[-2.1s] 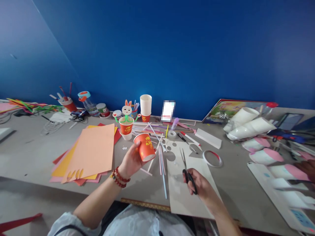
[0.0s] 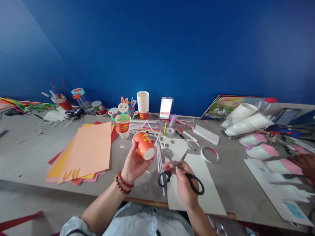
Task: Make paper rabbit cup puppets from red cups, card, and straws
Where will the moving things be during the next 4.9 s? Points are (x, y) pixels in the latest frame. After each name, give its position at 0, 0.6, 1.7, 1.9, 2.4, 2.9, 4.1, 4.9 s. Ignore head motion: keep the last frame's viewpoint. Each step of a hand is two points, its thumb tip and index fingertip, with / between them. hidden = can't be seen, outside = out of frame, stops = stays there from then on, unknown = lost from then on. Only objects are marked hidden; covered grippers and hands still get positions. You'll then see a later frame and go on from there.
black-handled scissors: (177, 167) (166, 176) (169, 175) (168, 170) (168, 174) (168, 173) (170, 168) (169, 172)
left hand: (138, 140)/(147, 137) (137, 142)/(147, 141) (138, 143)/(146, 141) (135, 144)/(143, 138) (139, 142)/(145, 139) (135, 142)/(142, 139) (144, 145)/(149, 139) (145, 145)/(150, 147)
right hand: (176, 167)/(170, 167) (162, 173)/(163, 186) (161, 169)/(163, 184) (162, 164)/(165, 177) (160, 170)/(164, 179) (159, 165)/(160, 179) (162, 163)/(164, 173) (166, 163)/(166, 170)

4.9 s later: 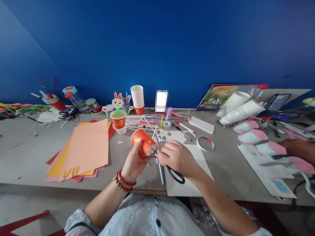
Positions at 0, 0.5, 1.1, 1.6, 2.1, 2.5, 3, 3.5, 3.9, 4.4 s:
black-handled scissors: (165, 162) (167, 155) (167, 154) (164, 157) (165, 157) (165, 157) (163, 158) (164, 158) (161, 161) (165, 155)
left hand: (141, 139)/(146, 140) (140, 141)/(146, 133) (142, 139)/(146, 135) (134, 136)/(147, 134) (136, 141)/(145, 132) (139, 140)/(146, 133) (133, 138)/(145, 133) (136, 141)/(144, 132) (136, 137)/(145, 134) (142, 142)/(149, 134)
right hand: (162, 154)/(163, 160) (162, 149)/(161, 160) (159, 148)/(160, 161) (157, 151)/(160, 161) (156, 150)/(157, 163) (156, 150)/(157, 163) (155, 151)/(157, 164) (154, 150)/(155, 163) (154, 153)/(156, 162) (158, 148)/(157, 162)

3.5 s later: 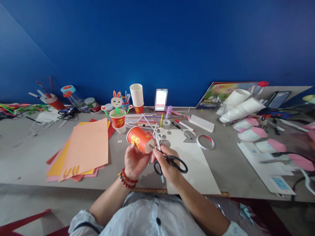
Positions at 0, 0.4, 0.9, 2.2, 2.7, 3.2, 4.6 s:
black-handled scissors: (164, 156) (161, 159) (165, 154) (164, 154) (177, 156) (166, 160) (162, 162)
left hand: (136, 140)/(143, 131) (135, 136)/(145, 132) (141, 141)/(149, 132) (139, 141)/(146, 129) (130, 139)/(138, 128) (133, 141)/(140, 130) (136, 138)/(142, 135)
right hand: (154, 149)/(155, 162) (154, 152)/(156, 161) (157, 147)/(157, 161) (156, 147)/(157, 159) (168, 150)/(165, 161) (157, 154)/(156, 165) (155, 154)/(157, 164)

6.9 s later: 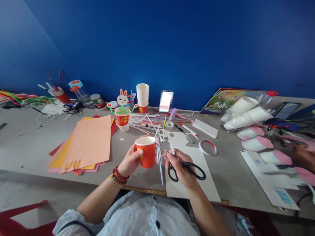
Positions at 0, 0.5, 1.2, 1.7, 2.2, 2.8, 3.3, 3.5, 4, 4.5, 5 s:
red paper cup: (146, 152) (148, 147) (152, 160) (153, 165) (154, 156) (152, 154) (150, 155) (150, 156) (149, 156) (148, 155) (147, 148)
black-handled scissors: (177, 162) (179, 163) (177, 162) (172, 161) (178, 160) (171, 165) (172, 164) (172, 163) (172, 162) (172, 165) (174, 160)
left hand: (143, 150)/(148, 136) (153, 158)/(144, 135) (149, 152)/(152, 142) (155, 160)/(158, 159) (152, 149)/(153, 152) (152, 149)/(153, 152) (152, 151)/(155, 151) stops
right hand: (168, 154)/(167, 162) (171, 156)/(165, 160) (169, 153)/(163, 158) (165, 154)/(163, 162) (171, 153)/(166, 159) (166, 158)/(163, 165) (165, 157)/(163, 164) (165, 157)/(165, 166) (165, 156)/(163, 164) (164, 158)/(161, 166) (167, 153)/(164, 163)

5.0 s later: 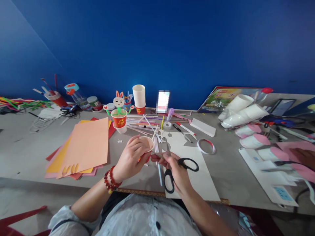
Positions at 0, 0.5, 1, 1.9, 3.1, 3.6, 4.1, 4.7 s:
red paper cup: (144, 149) (148, 158) (148, 155) (149, 153) (145, 144) (145, 156) (146, 151) (147, 144)
left hand: (148, 153)/(151, 153) (150, 151)/(152, 151) (149, 145)/(145, 151) (149, 149)/(152, 149) (148, 150)/(153, 151) (147, 151)/(152, 153) (147, 151)/(152, 152) (148, 148)/(153, 148)
right hand: (164, 154)/(162, 164) (166, 155)/(162, 165) (165, 154)/(162, 163) (164, 156)/(159, 163) (165, 151)/(161, 160) (162, 159)/(160, 167) (162, 155)/(159, 162) (165, 148)/(159, 152)

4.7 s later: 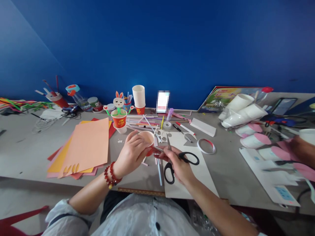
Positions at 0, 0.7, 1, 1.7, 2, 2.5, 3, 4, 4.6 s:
red paper cup: (146, 144) (146, 145) (144, 140) (146, 148) (145, 141) (150, 156) (149, 156) (147, 162) (146, 141)
black-handled scissors: (172, 155) (170, 157) (169, 153) (169, 157) (168, 151) (168, 162) (170, 162) (168, 162) (170, 152)
left hand: (148, 148)/(152, 148) (147, 147)/(150, 148) (148, 147)/(151, 147) (149, 147)/(150, 150) (149, 147)/(153, 147) (149, 146)/(149, 152) (150, 151)/(150, 153) (149, 151)/(149, 155) (149, 150)/(155, 149)
right hand: (165, 148)/(158, 152) (161, 152)/(157, 157) (162, 145)/(158, 154) (160, 153)/(159, 159) (162, 144)/(158, 151) (161, 153)/(161, 159) (162, 153)/(160, 157) (161, 154)/(161, 157) (163, 145)/(159, 154)

